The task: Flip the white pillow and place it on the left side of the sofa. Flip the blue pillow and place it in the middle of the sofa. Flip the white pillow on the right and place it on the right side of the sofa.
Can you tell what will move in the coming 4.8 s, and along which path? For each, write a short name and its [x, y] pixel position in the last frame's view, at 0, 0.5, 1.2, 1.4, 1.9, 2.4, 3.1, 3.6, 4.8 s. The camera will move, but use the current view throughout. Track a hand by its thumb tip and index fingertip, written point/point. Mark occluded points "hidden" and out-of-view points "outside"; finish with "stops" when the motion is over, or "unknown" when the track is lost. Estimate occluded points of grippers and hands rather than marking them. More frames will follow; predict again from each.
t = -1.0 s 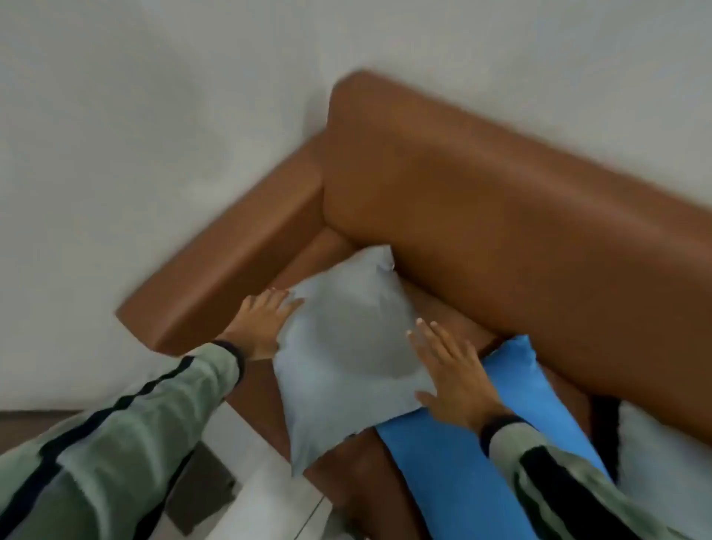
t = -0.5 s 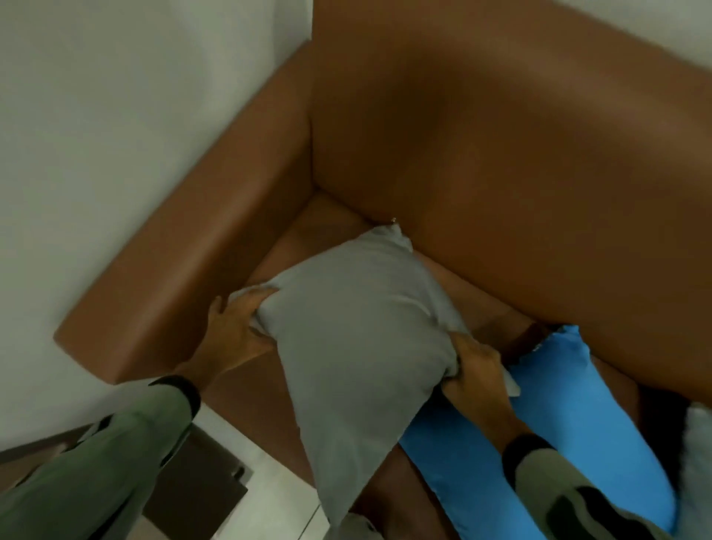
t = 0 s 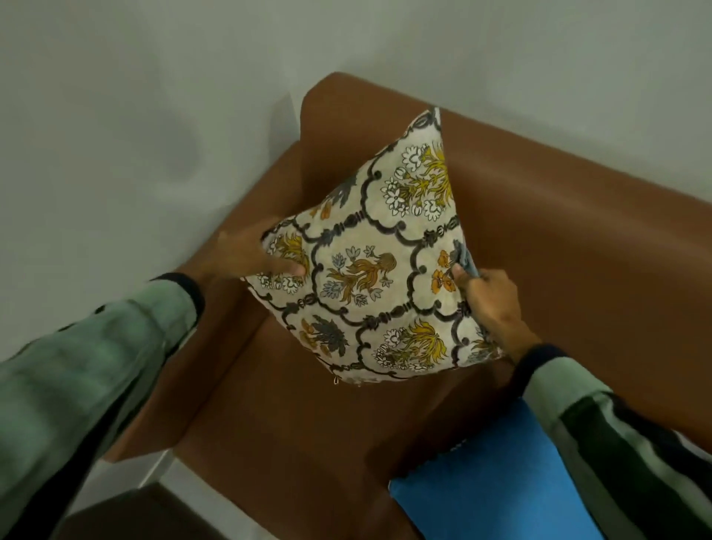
floral pillow with pale gray back: [373, 273] [379, 297] [359, 283] stops
blue pillow with fan pattern: [501, 490] [501, 490] [501, 490] outside [609, 397] [577, 381] [590, 385] stops
left hand: [307, 270]/[307, 228] [312, 291]/[298, 254] [451, 535]/[443, 462] unknown
right hand: [452, 265]/[454, 292] [470, 299]/[479, 286] outside/[634, 538] outside/[657, 536] outside outside/[696, 409] outside outside outside

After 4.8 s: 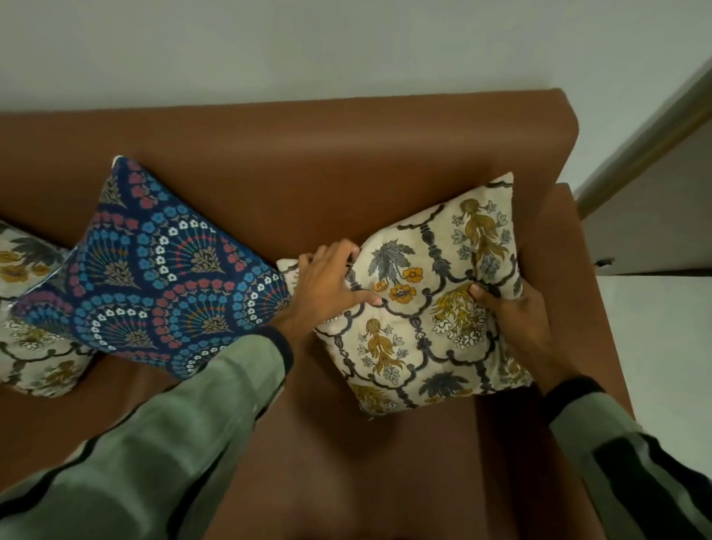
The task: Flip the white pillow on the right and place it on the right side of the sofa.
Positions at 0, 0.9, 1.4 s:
floral pillow with pale gray back: [423, 306] [423, 267] [423, 267]
left hand: [385, 303]/[359, 259] [236, 311]/[246, 247] [204, 284]/[209, 278]
right hand: [470, 288]/[481, 266] [349, 283]/[363, 226] [345, 279]/[365, 231]

